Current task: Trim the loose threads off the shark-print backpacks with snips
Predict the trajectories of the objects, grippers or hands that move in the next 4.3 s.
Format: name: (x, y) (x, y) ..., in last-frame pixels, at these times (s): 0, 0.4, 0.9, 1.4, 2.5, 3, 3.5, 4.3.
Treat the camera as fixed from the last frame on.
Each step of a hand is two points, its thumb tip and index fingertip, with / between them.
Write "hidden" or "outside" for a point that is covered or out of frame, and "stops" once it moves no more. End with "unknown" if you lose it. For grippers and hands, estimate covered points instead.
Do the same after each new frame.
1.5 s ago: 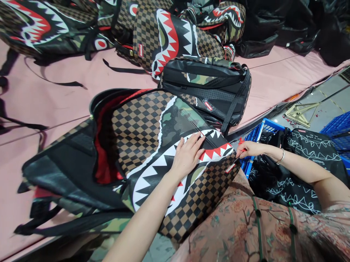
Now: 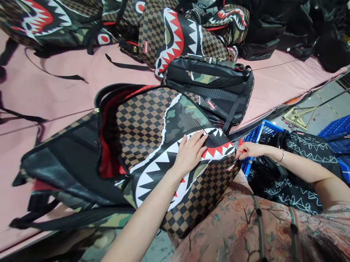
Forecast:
checkered shark-print backpack: (168, 160) (168, 160) (168, 161) hidden (183, 163) (186, 164) (169, 160) (112, 169)
red-handled thread snips: (240, 146) (239, 147) (237, 147) (236, 147) (236, 137) hidden hidden (144, 175)
right hand: (239, 161)/(236, 160) (238, 161)/(235, 161) (237, 161)/(234, 161) (236, 161)/(233, 161) (234, 141)/(231, 138) unknown

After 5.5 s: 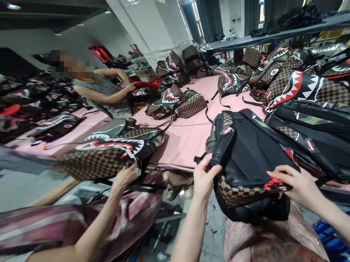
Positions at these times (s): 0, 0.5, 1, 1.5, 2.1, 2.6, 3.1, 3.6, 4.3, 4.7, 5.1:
checkered shark-print backpack: (252, 156) (251, 155) (250, 154) (251, 154) (252, 159) (247, 162) (248, 161) (249, 162) stops
red-handled thread snips: (273, 182) (247, 166) (241, 168) (239, 166) (241, 155) (230, 140) (232, 151) (230, 151) (222, 158) (227, 158) (226, 169)
left hand: (223, 166)/(221, 159) (229, 174)/(227, 169) (232, 175)/(229, 169) (232, 175)/(230, 169) (235, 171)/(228, 159) (211, 165)/(213, 161) (209, 165)/(212, 163) (211, 165)/(214, 162) (212, 166)/(213, 162) (213, 166)/(214, 160) (215, 167)/(214, 159)
right hand: (280, 182)/(269, 174) (249, 168)/(246, 164) (245, 168)/(242, 167) (241, 167)/(239, 167) (231, 145)/(235, 149) (224, 143)/(222, 141) (227, 160)/(224, 157) (226, 160)/(223, 160) (223, 160)/(221, 159) (221, 157)/(218, 159) (224, 166)/(218, 168)

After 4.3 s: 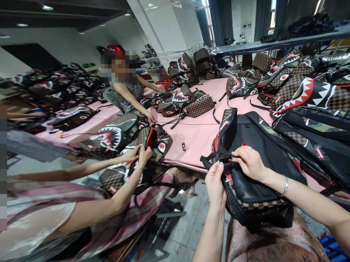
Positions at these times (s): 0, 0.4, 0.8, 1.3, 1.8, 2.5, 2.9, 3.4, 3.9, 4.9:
checkered shark-print backpack: (260, 164) (260, 163) (262, 164) (261, 164) (262, 163) (261, 162) (261, 162) (262, 164) (261, 165) (264, 156)
red-handled thread snips: (233, 157) (238, 157) (236, 168) (251, 165) (242, 162) (238, 159) (245, 153) (260, 159) (261, 168) (264, 183)
left hand: (223, 164)/(223, 160) (225, 164)/(225, 159) (225, 165)/(224, 158) (230, 166)/(225, 157) (228, 165)/(224, 158) (229, 165)/(225, 158) (232, 169)/(229, 160) (208, 213)/(206, 193) unknown
right hand: (235, 159)/(232, 158) (233, 156)/(230, 157) (234, 165)/(229, 166) (244, 158)/(249, 165) (242, 162)/(242, 162) (237, 160)/(239, 161) (238, 159)/(240, 154) (252, 151)/(257, 154) (258, 162)/(260, 158) (265, 186)/(263, 183)

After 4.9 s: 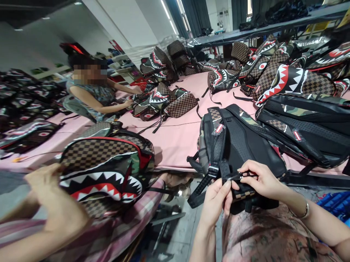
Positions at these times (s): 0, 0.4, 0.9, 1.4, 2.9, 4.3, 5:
checkered shark-print backpack: (241, 149) (242, 149) (241, 151) (241, 153) (239, 159) (239, 158) (239, 163)
red-handled thread snips: (242, 175) (242, 176) (247, 167) (244, 167) (234, 142) (226, 137) (232, 139)
left hand: (230, 181)/(236, 188) (230, 182)/(235, 191) (243, 190)/(245, 183) (230, 182)/(228, 176) (219, 141)/(221, 140) (202, 133)/(204, 135) (225, 154)/(222, 146)
right hand: (243, 178)/(241, 176) (243, 178)/(242, 178) (237, 166)/(242, 166) (248, 167)/(244, 164) (237, 144)/(234, 141) (228, 138)/(227, 138) (228, 139)/(226, 136)

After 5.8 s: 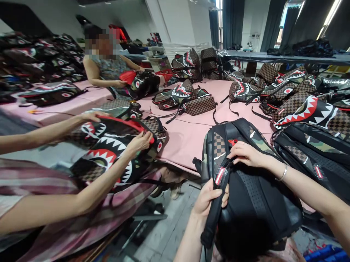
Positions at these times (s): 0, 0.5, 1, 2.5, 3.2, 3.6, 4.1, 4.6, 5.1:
checkered shark-print backpack: (248, 186) (241, 181) (238, 179) (239, 182) (242, 187) (244, 188) (243, 187) (244, 187) (241, 185)
red-handled thread snips: (232, 151) (225, 149) (223, 148) (235, 172) (252, 162) (239, 166) (233, 169) (235, 167) (252, 172)
left hand: (223, 192)/(224, 183) (219, 190)/(223, 183) (218, 189)/(222, 184) (226, 186)/(227, 176) (230, 187)/(229, 177) stops
right hand: (233, 164)/(229, 160) (228, 160)/(223, 160) (228, 160)/(223, 159) (233, 171)/(228, 164) (249, 163)/(251, 159) (239, 167)/(235, 165) (233, 171)/(230, 171) (230, 172)/(228, 160) (247, 160)/(247, 159)

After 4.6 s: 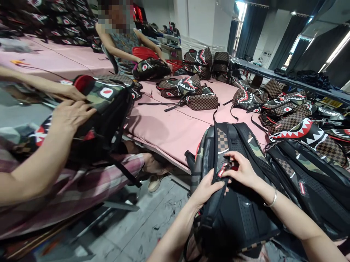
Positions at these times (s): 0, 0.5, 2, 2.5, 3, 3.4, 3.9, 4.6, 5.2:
red-handled thread snips: (231, 165) (245, 174) (243, 164) (242, 155) (239, 153) (238, 153) (233, 157) (246, 166) (301, 208)
left hand: (226, 183)/(224, 172) (224, 183)/(224, 175) (224, 184)/(223, 176) (223, 186)/(224, 177) (222, 186)/(223, 178) (223, 187)/(223, 178) (223, 187)/(223, 177) (224, 182)/(217, 160) unknown
right hand: (226, 169)/(226, 158) (244, 162)/(243, 161) (237, 159)/(238, 158) (235, 162)/(234, 158) (236, 159)/(234, 156) (234, 160)/(232, 157) (228, 168)/(226, 166) (247, 153)/(244, 155) (292, 199)/(289, 196)

